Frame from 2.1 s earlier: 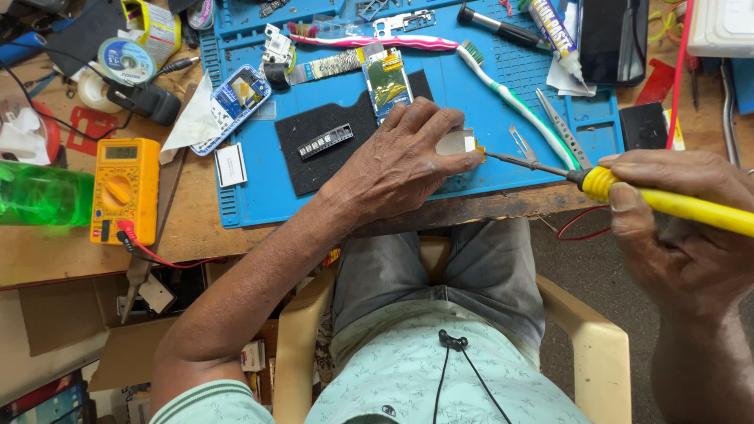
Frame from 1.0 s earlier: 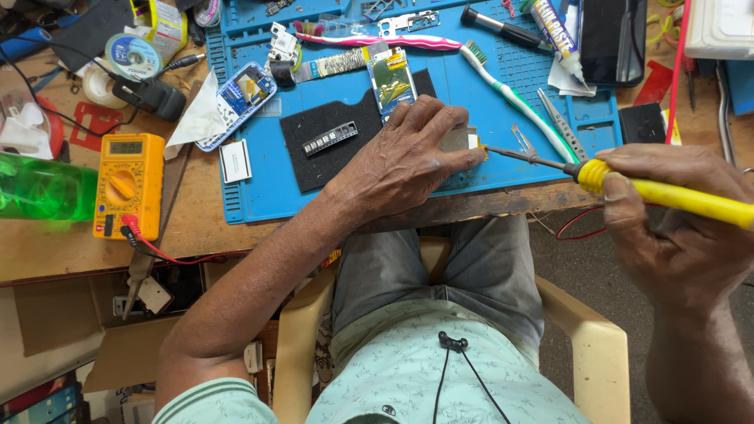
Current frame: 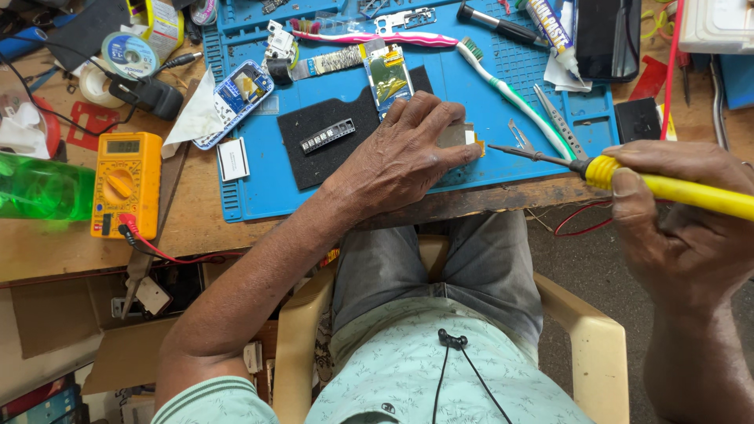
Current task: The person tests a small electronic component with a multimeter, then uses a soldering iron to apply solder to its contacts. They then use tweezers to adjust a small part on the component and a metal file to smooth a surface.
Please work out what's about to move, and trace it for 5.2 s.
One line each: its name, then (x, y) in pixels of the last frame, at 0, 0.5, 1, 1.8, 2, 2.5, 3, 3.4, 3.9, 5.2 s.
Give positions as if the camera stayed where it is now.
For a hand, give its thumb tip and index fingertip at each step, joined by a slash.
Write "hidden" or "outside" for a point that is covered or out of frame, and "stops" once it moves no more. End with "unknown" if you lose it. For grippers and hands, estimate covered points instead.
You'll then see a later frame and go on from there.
yellow-handled soldering iron: (622, 179) (620, 183) (619, 186) (673, 181) hidden hidden hidden hidden hidden hidden
small phone LCD screen with orange flex cable: (455, 135) (455, 135) (453, 135) (456, 134) (451, 151) (419, 74) (442, 164) (448, 158) (462, 156) (364, 196)
small metal scalpel blade: (520, 135) (520, 135) (520, 135) (520, 135) (520, 135) (520, 135) (520, 135) (531, 139) (548, 145) (468, 169)
left hand: (443, 163)/(478, 150) (444, 162)/(476, 151) (441, 162)/(475, 150) (442, 159)/(478, 149) (444, 173)/(480, 164) (413, 136)/(428, 108) (449, 188)/(453, 164) (458, 181)/(471, 159) (470, 178)/(477, 155) (368, 203)/(367, 173)
right hand: (620, 174)/(627, 166) (617, 176)/(623, 168) (615, 180)/(621, 171) (662, 186)/(667, 180) outside outside (607, 180)/(608, 166) (541, 141)/(533, 122) (553, 163)/(557, 137) (471, 194)/(466, 177)

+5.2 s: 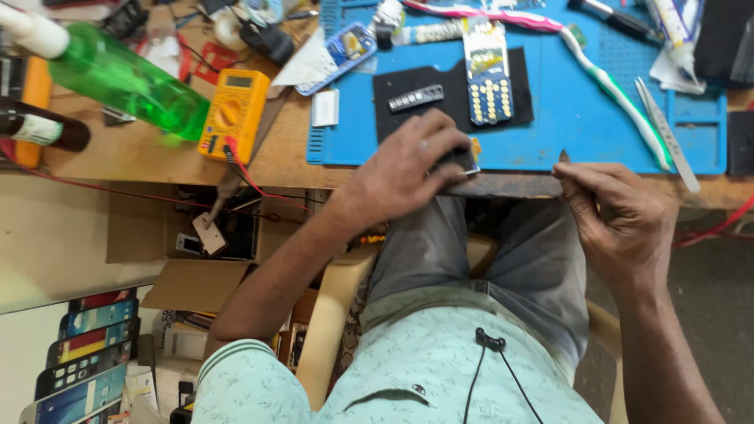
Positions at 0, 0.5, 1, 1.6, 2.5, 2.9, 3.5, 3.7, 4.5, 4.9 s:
small phone LCD screen with orange flex cable: (458, 161) (457, 169) (476, 177) stops
small metal scalpel blade: (564, 158) (525, 154) (502, 144) (492, 147) (489, 147) (490, 149) (488, 150) (488, 150) (488, 151) (494, 157)
left hand: (459, 169)/(467, 140) (461, 192)/(469, 153) (488, 203)/(483, 153) (484, 221)/(487, 151) stops
right hand: (566, 178)/(566, 160) (539, 158)/(538, 146) (514, 153)/(514, 139) (504, 161)/(498, 145) (501, 163)/(496, 145) (501, 166)/(495, 147) (500, 170)/(494, 147) (501, 172)/(493, 148) (505, 176)/(493, 149) (509, 178)/(498, 153)

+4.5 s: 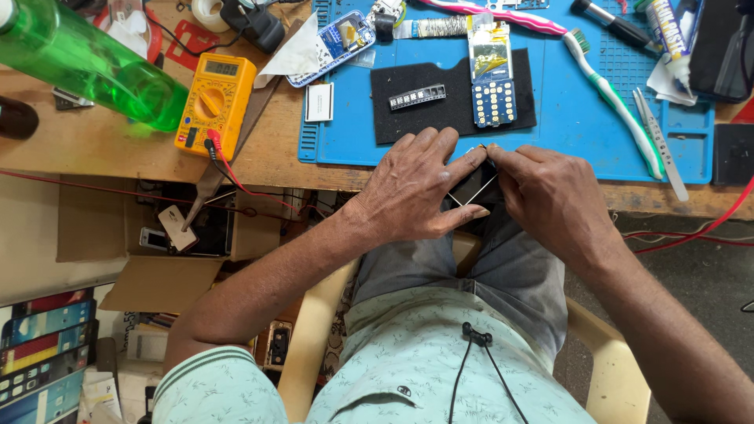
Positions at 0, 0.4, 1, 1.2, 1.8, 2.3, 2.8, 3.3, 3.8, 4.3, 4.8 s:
small metal scalpel blade: (484, 148) (490, 154) (491, 148) (487, 147) (480, 145) (482, 147) (542, 137) (516, 151) (491, 149) (484, 146) (482, 145)
left hand: (483, 217)/(481, 149) (482, 216)/(482, 148) (479, 214)/(482, 152) (478, 214)/(481, 149) (477, 213)/(480, 149) (478, 211)/(481, 149) (475, 208)/(482, 152) (464, 200)/(478, 150) (468, 207)/(478, 152) stops
right hand: (501, 175)/(490, 146) (506, 176)/(495, 151) (506, 165)/(499, 146) (501, 164)/(495, 146) (493, 162)/(487, 146) (495, 168)/(487, 150) (551, 153)/(545, 137) (527, 155)/(526, 139) (500, 160)/(499, 148) (494, 160)/(492, 147) (491, 166)/(492, 155)

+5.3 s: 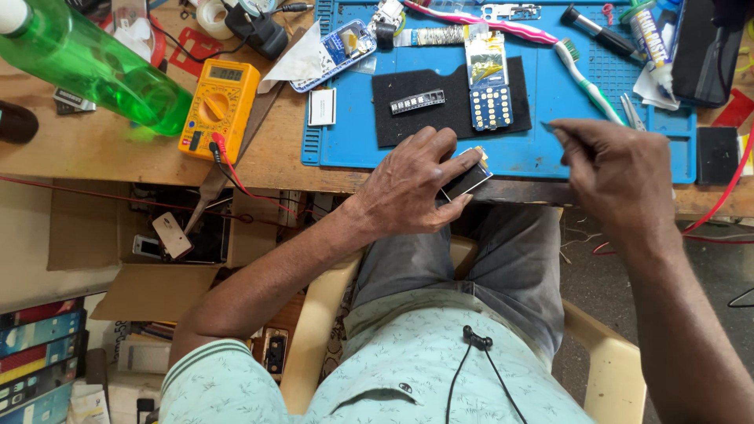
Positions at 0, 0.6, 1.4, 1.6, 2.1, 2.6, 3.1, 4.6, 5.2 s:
small phone LCD screen with orange flex cable: (464, 178) (456, 166) (448, 158) (448, 156) (448, 156) (443, 153) (425, 147) (469, 165) (474, 165)
small metal scalpel blade: (548, 126) (580, 129) stops
left hand: (466, 201)/(478, 151) (450, 161)/(457, 145) (449, 135)/(455, 132) (448, 134)/(454, 132) (450, 134)/(453, 134) (449, 147)/(450, 128) (432, 140)/(436, 124) (475, 195)/(487, 154) (474, 186)/(495, 153)
right hand: (554, 138)/(551, 127) (491, 170)/(490, 141) (525, 160)/(513, 141) (499, 176)/(482, 151) (525, 160)/(503, 145) (508, 163)/(488, 147) (539, 157)/(514, 140) (567, 147)/(582, 140) (600, 161)/(604, 164)

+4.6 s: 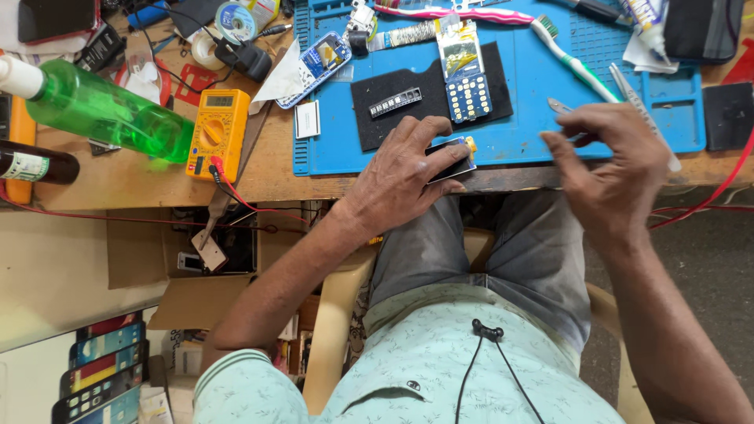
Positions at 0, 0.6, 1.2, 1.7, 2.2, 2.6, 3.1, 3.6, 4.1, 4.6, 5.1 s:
small phone LCD screen with orange flex cable: (450, 160) (457, 160) (457, 163) (458, 165) (460, 162) (462, 167) stops
small metal scalpel blade: (561, 108) (561, 108) (561, 108) (563, 104) (571, 95) (511, 145) (496, 145) stops
left hand: (459, 189)/(466, 147) (460, 180)/(476, 145) (459, 183)/(476, 149) (466, 190)/(471, 147) (461, 185)/(471, 142) (464, 192)/(473, 145) (477, 202)/(477, 143) stops
right hand: (548, 132)/(562, 123) (587, 143)/(594, 146) (584, 141)/(591, 128) (580, 122)/(570, 100) (577, 120)/(573, 96) (523, 141)/(529, 132) (504, 143)/(513, 141) stops

